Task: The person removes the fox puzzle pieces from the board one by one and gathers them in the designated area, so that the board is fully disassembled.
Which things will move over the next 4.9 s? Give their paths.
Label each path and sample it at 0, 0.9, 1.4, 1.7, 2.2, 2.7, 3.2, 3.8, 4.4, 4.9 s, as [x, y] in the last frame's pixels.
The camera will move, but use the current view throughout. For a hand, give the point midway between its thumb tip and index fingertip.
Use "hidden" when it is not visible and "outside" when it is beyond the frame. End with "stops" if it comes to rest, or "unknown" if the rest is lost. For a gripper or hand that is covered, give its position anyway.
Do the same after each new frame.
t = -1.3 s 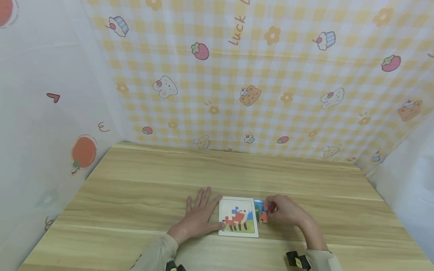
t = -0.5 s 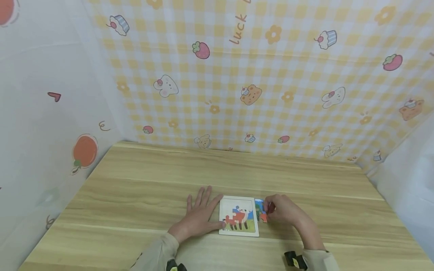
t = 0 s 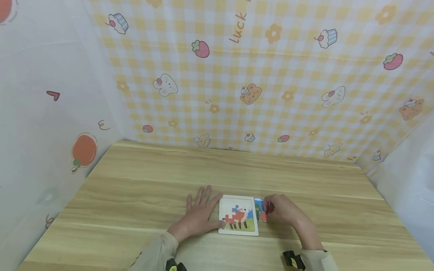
blue and orange fox back puzzle piece: [238, 214] [238, 214] [238, 214] [238, 214] [237, 213] [237, 213] [237, 213] [237, 212] [238, 213] [257, 196]
right hand: [266, 217] [266, 216] [256, 211] [246, 215] [237, 215] [237, 215] [237, 215] [238, 216] [238, 217] [255, 202]

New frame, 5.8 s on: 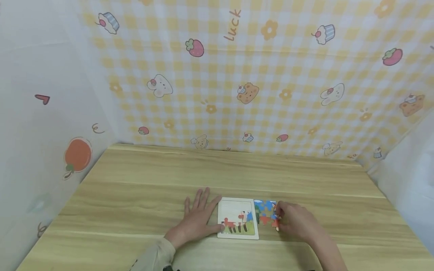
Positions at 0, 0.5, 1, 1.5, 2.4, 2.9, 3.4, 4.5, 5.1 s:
blue and white fox chest puzzle piece: [247, 217] [247, 217] [247, 217] [247, 217] [246, 217] [246, 217] [247, 215] [267, 211] [280, 209]
right hand: [276, 224] [275, 226] [277, 220] [267, 221] [247, 221] [248, 220] [251, 219] [266, 214] [281, 212]

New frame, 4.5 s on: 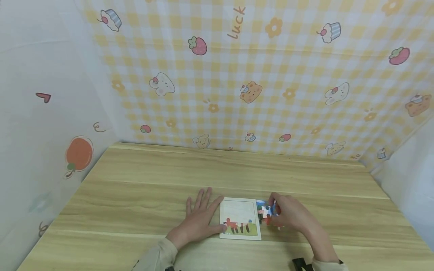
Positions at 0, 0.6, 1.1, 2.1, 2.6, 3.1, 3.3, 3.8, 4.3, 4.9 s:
blue and white fox chest puzzle piece: [270, 212] [283, 210] [293, 211] [294, 219] stops
right hand: [269, 214] [285, 213] [296, 216] [298, 224] [298, 224] [297, 223] [299, 220] [271, 217] [234, 230] [231, 232]

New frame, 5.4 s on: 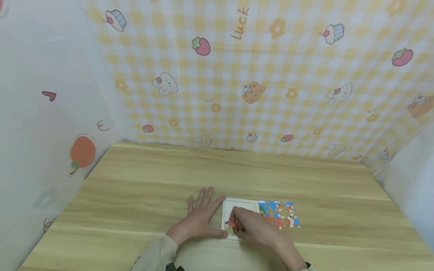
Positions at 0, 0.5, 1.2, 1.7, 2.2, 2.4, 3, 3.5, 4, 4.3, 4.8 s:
fox hind legs corner puzzle piece: [231, 227] [231, 227] [240, 220] [274, 221] [270, 233] [269, 235] [270, 233] [269, 233] [268, 234] [268, 234] [268, 238]
right hand: [232, 231] [232, 229] [242, 220] [275, 226] [274, 237] [273, 238] [272, 236] [272, 236] [271, 237] [271, 236] [264, 233]

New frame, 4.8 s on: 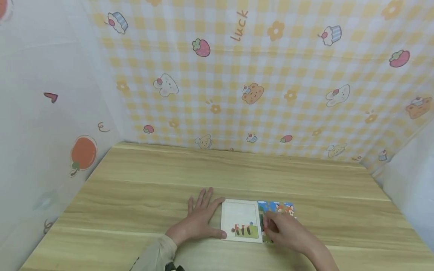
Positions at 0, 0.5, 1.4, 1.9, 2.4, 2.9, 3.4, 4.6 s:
fox front legs puzzle piece: [242, 230] [242, 230] [240, 231] [240, 232] [241, 232] [241, 232] [241, 232] [266, 225]
right hand: [264, 233] [247, 232] [242, 231] [243, 233] [244, 234] [246, 235] [245, 235] [270, 228]

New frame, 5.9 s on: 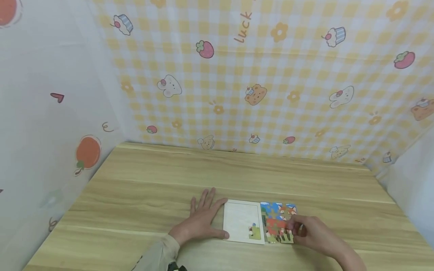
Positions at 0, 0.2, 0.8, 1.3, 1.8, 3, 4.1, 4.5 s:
right hand: [290, 238] [290, 239] [288, 239] [289, 239] [291, 237] [253, 235] stops

